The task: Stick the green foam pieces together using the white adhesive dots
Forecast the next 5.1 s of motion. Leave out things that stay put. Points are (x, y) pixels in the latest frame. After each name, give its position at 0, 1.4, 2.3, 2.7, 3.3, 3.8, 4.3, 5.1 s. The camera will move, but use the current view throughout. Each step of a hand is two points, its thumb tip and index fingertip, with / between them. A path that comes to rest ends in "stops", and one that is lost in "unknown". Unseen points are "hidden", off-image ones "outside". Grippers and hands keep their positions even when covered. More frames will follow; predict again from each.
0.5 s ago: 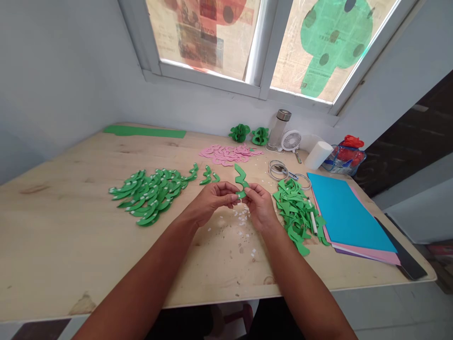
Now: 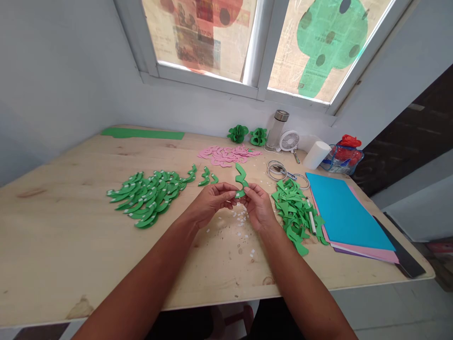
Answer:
right hand: (245, 189)/(246, 188) (237, 196)/(237, 198) (238, 194)/(238, 197) (238, 196)/(239, 198) (237, 197)/(239, 198) (237, 196)/(238, 198) (236, 196)/(238, 197) (236, 197)/(233, 198)

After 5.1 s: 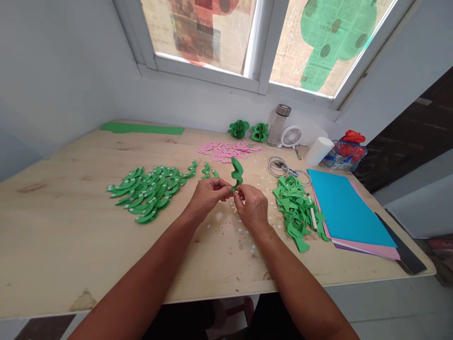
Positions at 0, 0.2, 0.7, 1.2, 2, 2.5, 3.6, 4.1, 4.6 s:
green wavy foam piece stack: (238, 174) (238, 174) (235, 174) (234, 174) (233, 175) (234, 175) (228, 170) (227, 168) (239, 176)
left hand: (235, 190)/(233, 193) (236, 189)/(233, 193) (233, 189)/(230, 192) (234, 188)/(230, 192) (232, 189)/(230, 192) (232, 190)/(229, 193) (229, 183)/(226, 185) (227, 181)/(224, 184) (234, 188)/(232, 192)
right hand: (236, 193)/(234, 193) (238, 193)/(235, 194) (236, 193)/(233, 195) (236, 193)/(234, 199) (235, 193)/(235, 199) (234, 192)/(236, 200) (238, 198)/(234, 198) (229, 205)/(225, 208) (240, 188)/(241, 188)

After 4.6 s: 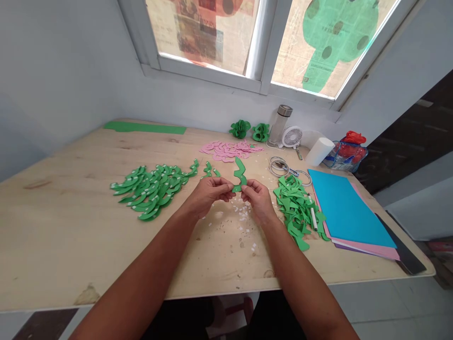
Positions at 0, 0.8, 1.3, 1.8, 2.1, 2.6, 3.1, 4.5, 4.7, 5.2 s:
left hand: (236, 187)/(233, 191) (239, 192)/(233, 191) (235, 193)/(234, 190) (234, 188)/(237, 185) (237, 189)/(237, 188) (239, 189)/(241, 180) (236, 186)/(237, 181) (235, 189)/(236, 183) (218, 176)/(218, 172) (205, 181)/(206, 178)

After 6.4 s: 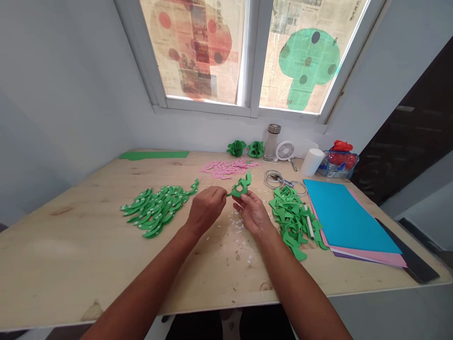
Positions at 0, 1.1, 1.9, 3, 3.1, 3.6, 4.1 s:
green wavy foam piece stack: (245, 185) (238, 189) (229, 194) (223, 198) stops
green wavy foam piece with white dots: (239, 188) (225, 194) (205, 199) stops
left hand: (224, 196)/(226, 198) (228, 192)/(229, 198) (214, 199)/(211, 202) (219, 198)/(214, 205) stops
right hand: (241, 197)/(244, 193) (236, 199)/(237, 197) (227, 206)/(229, 205) (221, 210)/(224, 208) stops

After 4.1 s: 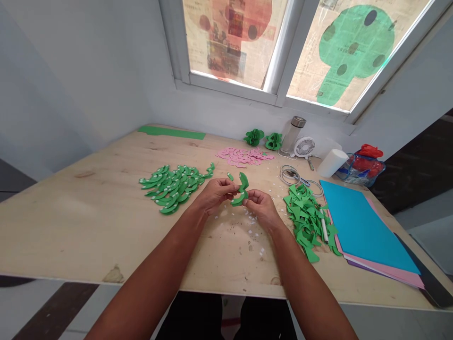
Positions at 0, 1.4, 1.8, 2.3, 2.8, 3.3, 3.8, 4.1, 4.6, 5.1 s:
green wavy foam piece stack: (243, 189) (246, 190) (253, 193) (253, 194) (253, 194) (252, 194) (249, 195) (250, 196) (247, 199) (246, 200)
green wavy foam piece with white dots: (241, 191) (246, 190) (253, 193) (253, 194) (253, 194) (252, 194) (249, 195) (250, 196) (247, 199) (246, 200)
left hand: (241, 187)/(234, 193) (246, 187)/(240, 186) (253, 194)/(250, 188) (253, 198)/(254, 192) (253, 198)/(254, 193) (252, 192)/(249, 192) (251, 193)/(247, 196) (251, 195)/(246, 198) (252, 192)/(249, 192) (251, 188)/(245, 193)
right hand: (241, 202)/(242, 198) (250, 193)/(248, 192) (251, 193)/(252, 192) (253, 194)/(254, 194) (253, 194)/(252, 193) (250, 195)/(251, 195) (248, 194)/(248, 194) (249, 192)/(250, 195) (247, 194)/(248, 196) (246, 194)/(246, 197)

